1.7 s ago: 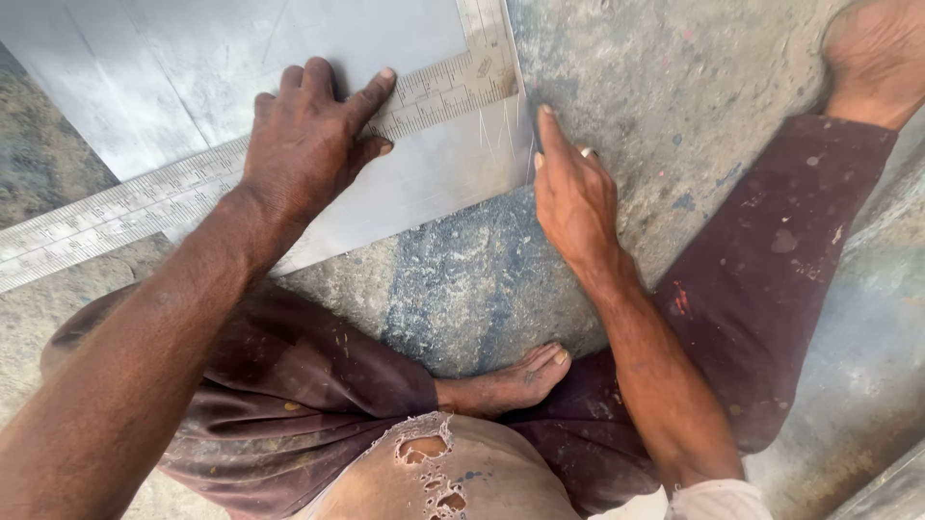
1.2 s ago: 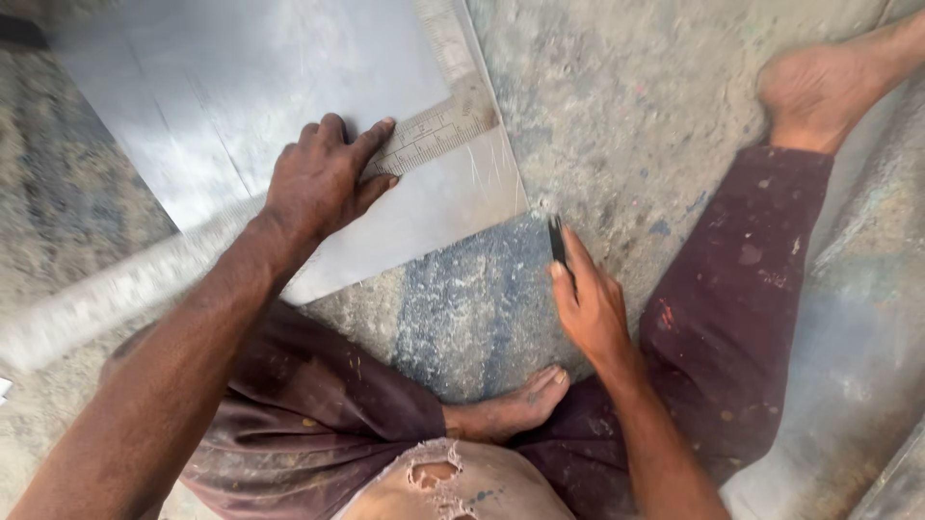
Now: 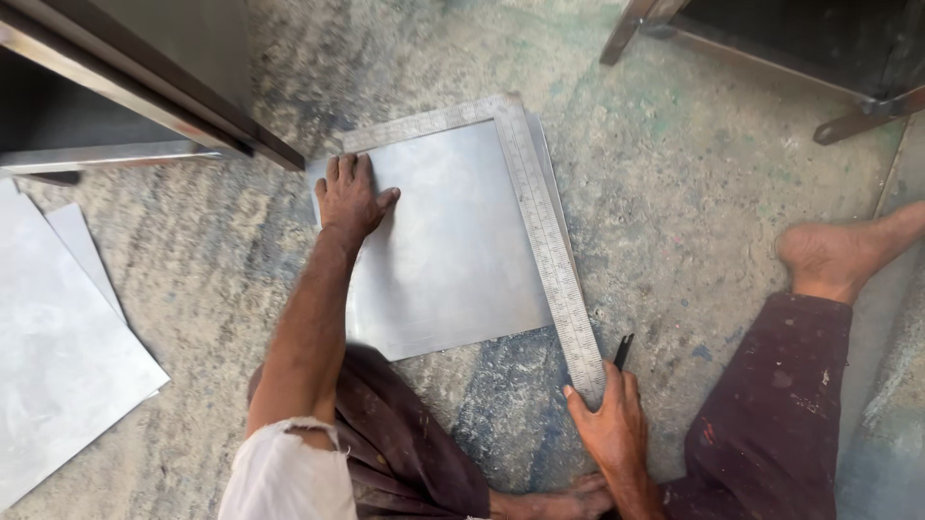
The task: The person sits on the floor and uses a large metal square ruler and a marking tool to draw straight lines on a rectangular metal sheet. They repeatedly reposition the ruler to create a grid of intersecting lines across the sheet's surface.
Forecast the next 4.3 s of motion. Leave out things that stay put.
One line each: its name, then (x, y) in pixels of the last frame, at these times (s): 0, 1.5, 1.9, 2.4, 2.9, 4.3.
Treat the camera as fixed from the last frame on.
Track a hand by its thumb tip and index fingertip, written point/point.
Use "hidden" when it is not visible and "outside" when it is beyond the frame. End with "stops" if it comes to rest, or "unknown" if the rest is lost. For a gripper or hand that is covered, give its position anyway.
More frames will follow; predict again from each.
L-shaped steel square ruler: (549, 253) (573, 273) (588, 276) (551, 286) (506, 299) (498, 303)
black forked marking tool: (622, 355) (678, 388) (690, 388) (667, 369) (639, 347) (585, 331)
scribed rectangular metal sheet: (441, 238) (437, 310) (438, 322) (426, 323) (435, 330) (435, 330)
left hand: (399, 193)/(365, 154) (550, 262)/(551, 220) (545, 286)/(536, 235) (525, 323)/(522, 269) (391, 244)/(372, 220) (367, 241)/(356, 223)
right hand: (567, 391)/(607, 361) (626, 433)/(663, 394) (638, 430)/(675, 395) (628, 422)/(654, 379) (609, 402)/(629, 357) (551, 366)/(568, 335)

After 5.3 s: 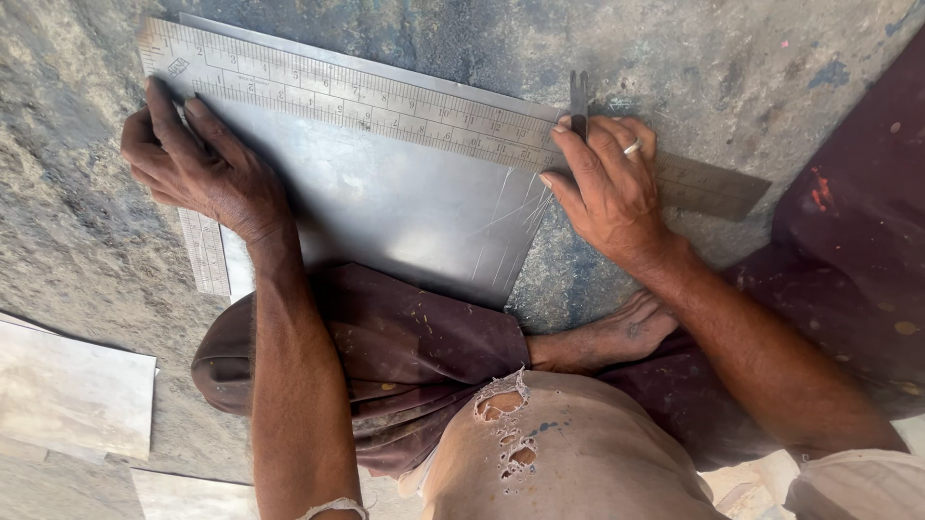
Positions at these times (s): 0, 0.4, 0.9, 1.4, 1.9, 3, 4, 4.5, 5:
L-shaped steel square ruler: (445, 121) (449, 118) (459, 115) (460, 116) (459, 117) (462, 107) (455, 113) (467, 109) (462, 105)
black forked marking tool: (580, 107) (580, 101) (575, 98) (579, 101) (576, 102) (560, 34) hidden hidden (450, 55)
left hand: (192, 107)/(156, 82) (190, 109)/(152, 82) (193, 104)/(152, 79) (198, 104)/(158, 79) (203, 109)/(162, 84) (436, 119)/(294, 66) (446, 113)/(334, 55) (448, 119)/(307, 65) (439, 120)/(297, 67)
right hand: (543, 180)/(558, 131) (544, 177)/(557, 126) (545, 177)/(558, 126) (546, 174)/(557, 123) (545, 175)/(555, 124) (585, 81)/(594, 18) (270, 31)/outside (591, 109)/(530, 82) (497, 69)/(434, 45)

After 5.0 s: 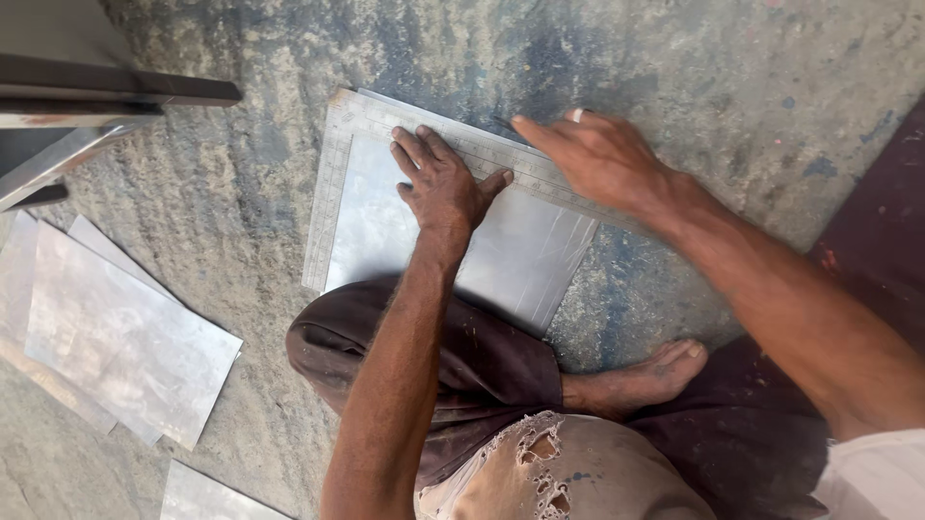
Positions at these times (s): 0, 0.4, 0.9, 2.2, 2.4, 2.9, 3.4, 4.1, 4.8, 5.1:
L-shaped steel square ruler: (532, 170) (523, 173) (547, 182) (534, 197) (533, 198) (540, 200) stops
black forked marking tool: (529, 130) hidden hidden (624, 195) stops
left hand: (513, 179)/(418, 132) (516, 181)/(424, 131) (509, 180)/(415, 130) (457, 184)/(395, 157) stops
right hand: (562, 143)/(519, 122) (456, 126)/(422, 100) (714, 220)/(660, 195) (596, 252)/(608, 207) stops

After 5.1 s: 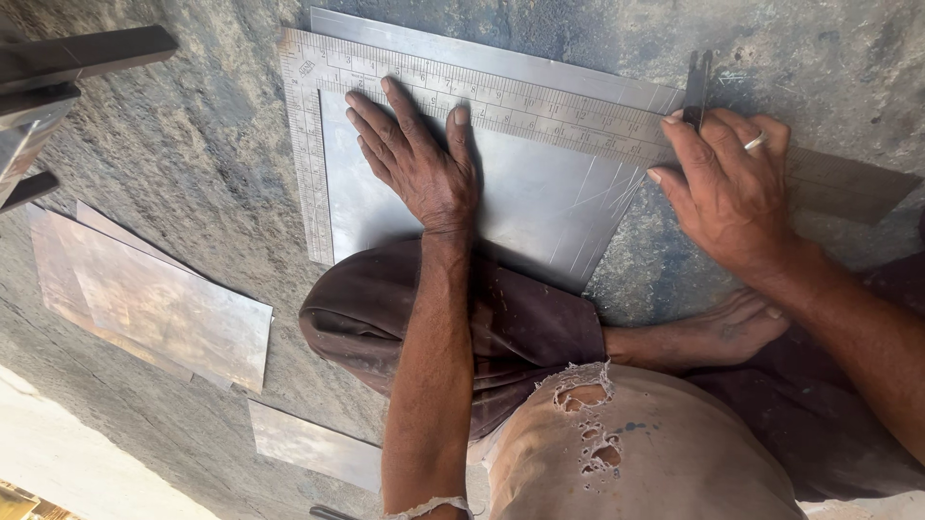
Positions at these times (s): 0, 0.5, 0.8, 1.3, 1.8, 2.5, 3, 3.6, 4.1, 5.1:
L-shaped steel square ruler: (578, 121) (575, 119) (575, 115) (571, 101) (571, 89) (565, 94) (565, 104) (560, 105) (558, 112) (553, 140)
black forked marking tool: (697, 91) (693, 89) (686, 83) (689, 41) outside hidden hidden (580, 67) (717, 118) (659, 133)
left hand: (461, 110)/(385, 83) (459, 110)/(386, 83) (503, 117)/(386, 81) (518, 108)/(388, 65) (540, 95)/(415, 44) (540, 98)/(411, 47) (526, 111)/(397, 67) (518, 115)/(385, 68) (510, 122)/(379, 73) (455, 128)/(381, 103)
right hand: (651, 181)/(669, 122) (649, 179)/(666, 121) (650, 172)/(664, 117) (703, 100)/(706, 54) (422, 11)/outside (418, 30)/outside (808, 139)/(728, 105) (604, 88)/(559, 65) (742, 155)/(736, 114) (639, 200)/(649, 150)

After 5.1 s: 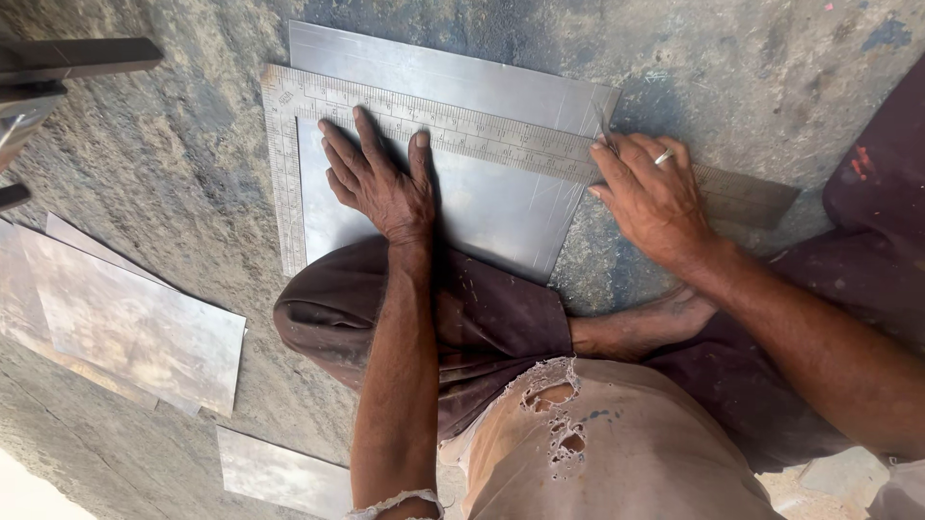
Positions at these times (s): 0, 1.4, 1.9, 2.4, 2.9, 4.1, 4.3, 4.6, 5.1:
L-shaped steel square ruler: (513, 143) (524, 137) (517, 138) (513, 141) (513, 143) (516, 136) (512, 130) (485, 114) (501, 115)
black forked marking tool: (606, 133) (636, 125) (635, 127) (625, 127) (622, 125) (617, 112) (612, 89) (421, 51) hidden
left hand: (424, 135)/(355, 114) (431, 132)/(365, 110) (430, 133)/(365, 111) (420, 134)/(356, 113) (420, 136)/(355, 116) (470, 140)/(355, 106) (474, 134)/(359, 103) (484, 127)/(370, 91) (489, 122)/(380, 81)
right hand: (593, 195)/(597, 147) (609, 188)/(614, 145) (608, 191)/(613, 146) (601, 195)/(607, 148) (597, 195)/(603, 148) (599, 183)/(603, 137) (626, 137)/(620, 106) (454, 59)/(452, 47) (389, 50)/(341, 21)

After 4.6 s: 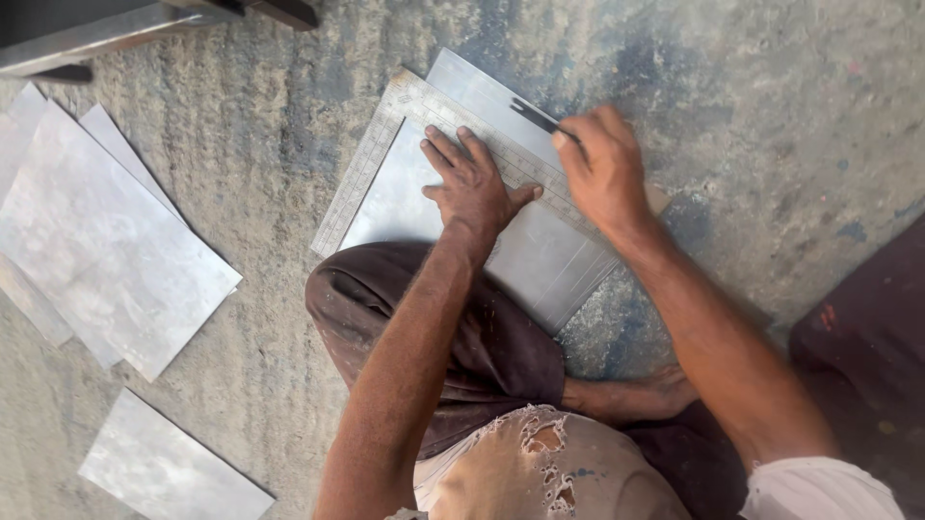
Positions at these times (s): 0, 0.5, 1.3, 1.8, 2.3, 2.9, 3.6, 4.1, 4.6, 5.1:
L-shaped steel square ruler: (546, 185) (562, 190) (562, 197) (566, 212) (546, 240) (593, 150) (649, 78) (635, 87) (516, 218) (511, 221)
black forked marking tool: (539, 118) hidden hidden (687, 235) (674, 248) (689, 242) (805, 153) (806, 141) (643, 274) (604, 260)
scribed rectangular metal sheet: (484, 202) (484, 202) (484, 202) (484, 202) (488, 219) (528, 137) (572, 72) stops
left hand: (542, 194)/(460, 131) (550, 192)/(473, 127) (547, 194)/(469, 130) (530, 198)/(444, 132) (503, 259)/(425, 202) (569, 167)/(475, 108) (576, 83)/(518, 50) (411, 61)/(390, 41) (355, 187)/(325, 159) (367, 158)/(347, 125)
right hand: (562, 134)/(564, 125) (490, 108)/(465, 72) (592, 185)/(556, 151) (691, 276)/(705, 235) (681, 270)/(684, 255) (693, 265)/(697, 244) (729, 207)/(780, 164) (738, 196)/(779, 158) (603, 320)/(628, 280) (578, 305)/(593, 270)

